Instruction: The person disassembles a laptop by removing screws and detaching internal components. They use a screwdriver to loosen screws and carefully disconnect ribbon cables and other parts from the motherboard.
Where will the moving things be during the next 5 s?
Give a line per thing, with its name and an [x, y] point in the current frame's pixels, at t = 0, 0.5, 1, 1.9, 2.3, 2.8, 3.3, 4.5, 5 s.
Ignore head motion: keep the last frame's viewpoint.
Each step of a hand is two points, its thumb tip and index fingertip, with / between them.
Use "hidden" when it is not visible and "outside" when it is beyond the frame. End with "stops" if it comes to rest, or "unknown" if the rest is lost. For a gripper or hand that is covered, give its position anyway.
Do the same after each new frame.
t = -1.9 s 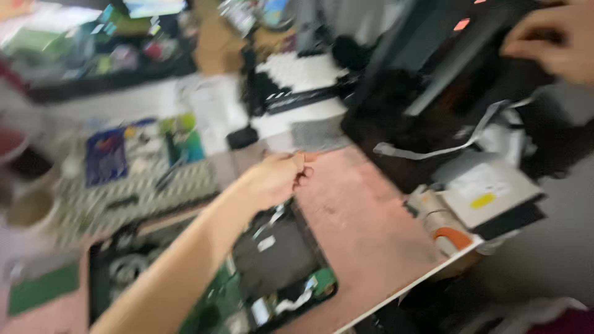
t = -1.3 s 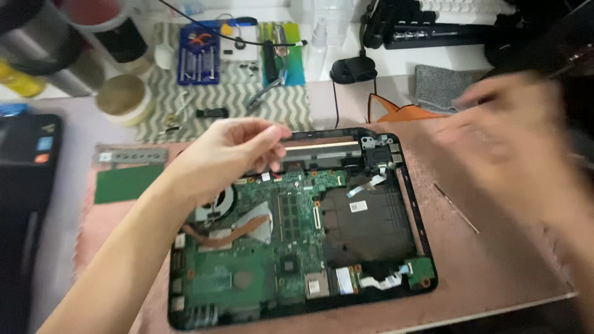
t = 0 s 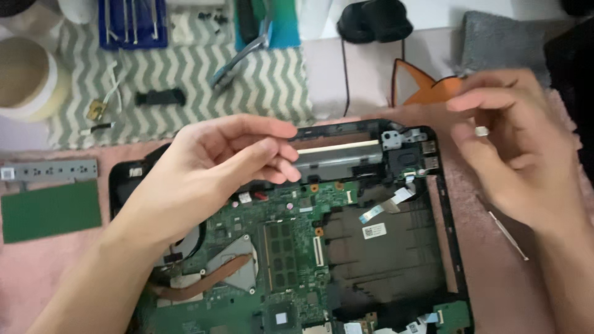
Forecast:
silver precision screwdriver: [481, 133] [433, 126] [351, 114] [127, 170] [138, 160] [148, 159] [143, 163] [141, 171] [143, 162]
left hand: [270, 143]/[297, 136] [239, 130]/[254, 123] [145, 170]/[160, 140] [151, 182]/[116, 123] [152, 181]/[124, 122] [126, 190]/[122, 128] [116, 198]/[135, 137] [129, 191]/[137, 137] [126, 193]/[138, 136]
right hand: [460, 122]/[450, 103] [513, 127]/[472, 102] [298, 135]/[289, 91] [119, 169]/[107, 151] [123, 152]/[132, 150] [136, 162]/[146, 149] [132, 164]/[138, 155] [132, 164]/[135, 166] [135, 160]/[136, 154]

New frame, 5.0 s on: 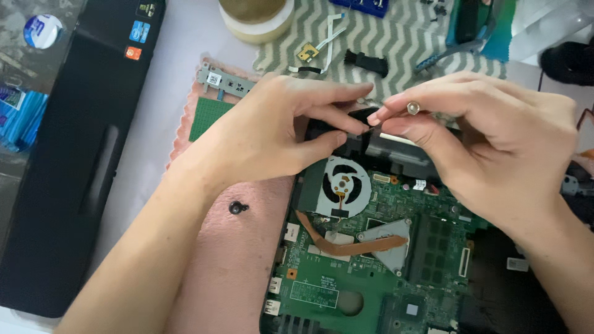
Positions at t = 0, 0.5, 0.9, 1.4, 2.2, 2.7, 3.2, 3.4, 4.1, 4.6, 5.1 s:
silver precision screwdriver: [393, 117] [393, 122] [394, 128] [392, 118] [371, 117] [368, 127] [382, 116] [376, 121] [372, 122] [371, 131] [373, 123]
left hand: [336, 138]/[371, 91] [346, 135]/[375, 96] [348, 134]/[378, 96] [339, 137]/[379, 93] [346, 136]/[379, 92] [345, 138]/[380, 93] [346, 137]/[374, 109] [345, 138]/[377, 101] [340, 139]/[376, 95] [350, 139]/[379, 101] [349, 141]/[373, 107]
right hand: [387, 113]/[388, 108] [386, 121]/[391, 116] [398, 121]/[394, 119] [380, 123]/[403, 84] [375, 133]/[389, 110] [397, 128]/[368, 122] [371, 133]/[402, 96] [380, 122]/[385, 96] [376, 107]/[377, 84] [368, 121]/[374, 90] [379, 108]/[373, 73]

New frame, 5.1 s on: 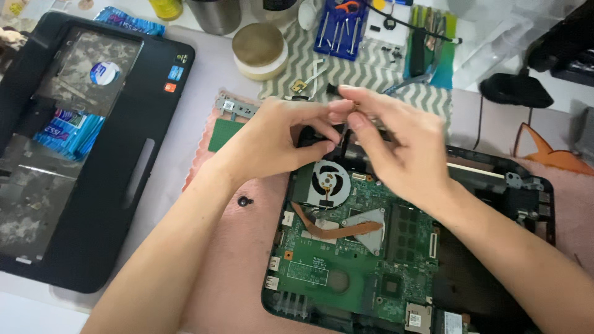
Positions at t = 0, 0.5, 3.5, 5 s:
silver precision screwdriver: [344, 128] [342, 130] hidden [568, 201]
left hand: [330, 145]/[346, 120] [330, 145]/[348, 113] [325, 120]/[340, 111] [289, 124]/[295, 115]
right hand: [347, 117]/[341, 93] [343, 120]/[341, 99] [582, 187]/[577, 179] [560, 201]/[556, 186]

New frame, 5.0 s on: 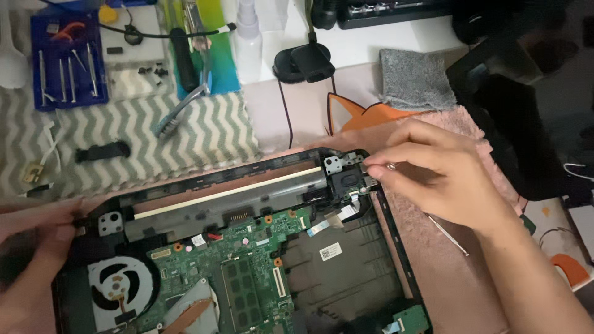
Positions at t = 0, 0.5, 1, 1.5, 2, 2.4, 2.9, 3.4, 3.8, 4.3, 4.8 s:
silver precision screwdriver: [382, 170] [360, 168] [358, 169] [448, 155] [432, 170] [432, 170] hidden hidden hidden hidden hidden
silver precision screwdriver with dark tip: [446, 235] [446, 235] [446, 235] [446, 235] [446, 235] [420, 193] [384, 136] [378, 145] [378, 153] [380, 150] [376, 153]
left hand: [65, 221]/[71, 203] [63, 229]/[77, 202] [65, 227]/[79, 200] [69, 228]/[75, 195] [274, 272]/[278, 232] [364, 233]/[342, 182] [352, 236]/[340, 181] [352, 236]/[341, 180] [351, 237]/[341, 181] [350, 227]/[339, 173] [359, 237]/[338, 174]
right hand: [373, 177]/[364, 165] [362, 178]/[346, 167] [357, 179]/[352, 172] [431, 160]/[420, 137] [458, 251]/[462, 254] [452, 176]/[447, 162] [393, 142]/[392, 124] [389, 147]/[377, 139] [376, 164]/[370, 137] [378, 169]/[376, 153] [372, 169]/[372, 154]

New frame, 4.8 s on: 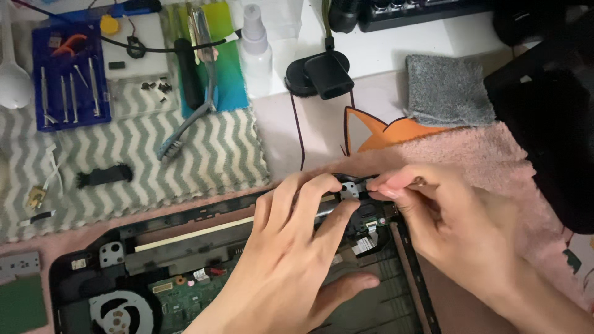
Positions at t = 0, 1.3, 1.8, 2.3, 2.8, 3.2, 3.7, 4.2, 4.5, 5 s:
silver precision screwdriver with dark tip: [399, 186] [398, 182] [395, 182] [401, 187] [383, 183] [391, 177] [380, 181] [374, 186] stops
left hand: [376, 279]/[355, 205] [344, 225]/[332, 218] [348, 231]/[342, 203] [359, 241]/[346, 199] [358, 245]/[350, 196] [356, 242]/[345, 199] stops
right hand: [394, 197]/[395, 181] [397, 180]/[409, 171] [393, 184]/[405, 172] [378, 191]/[396, 183] [366, 191]/[384, 148] [375, 178]/[391, 163] [386, 172]/[389, 137] [381, 183]/[380, 151] [385, 174]/[384, 141] [387, 177]/[388, 138]

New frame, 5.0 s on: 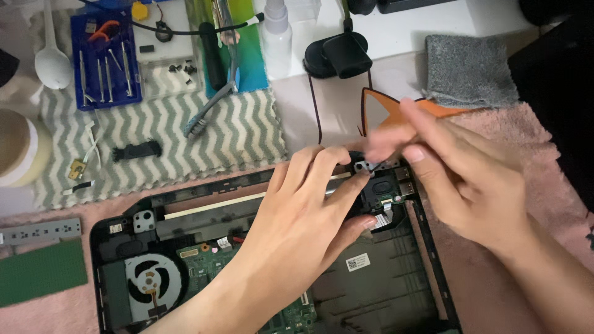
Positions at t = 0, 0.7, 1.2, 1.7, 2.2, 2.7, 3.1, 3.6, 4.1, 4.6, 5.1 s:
silver precision screwdriver: hidden hidden hidden hidden [478, 178] [449, 169] [411, 190] [403, 191] [400, 199] [404, 192] [401, 186]
silver precision screwdriver with dark tip: [394, 154] [392, 154] [393, 158] [399, 129] [396, 150] stops
left hand: [373, 216]/[362, 177] [372, 217]/[362, 177] [373, 218]/[362, 177] [382, 228]/[370, 174] [380, 222]/[362, 178] [323, 197]/[343, 191] [323, 266]/[319, 235] [330, 257]/[327, 239] [347, 233]/[347, 224] [357, 236]/[357, 226] [363, 252]/[364, 242]
right hand: [404, 153]/[407, 113] [387, 159]/[400, 120] [389, 162]/[398, 131] [395, 143]/[397, 126] [463, 178]/[456, 155] [464, 171]/[445, 163] [418, 187]/[411, 177] [411, 191]/[405, 181] [409, 194]/[402, 185] [398, 186]/[415, 180] [399, 193]/[411, 173]

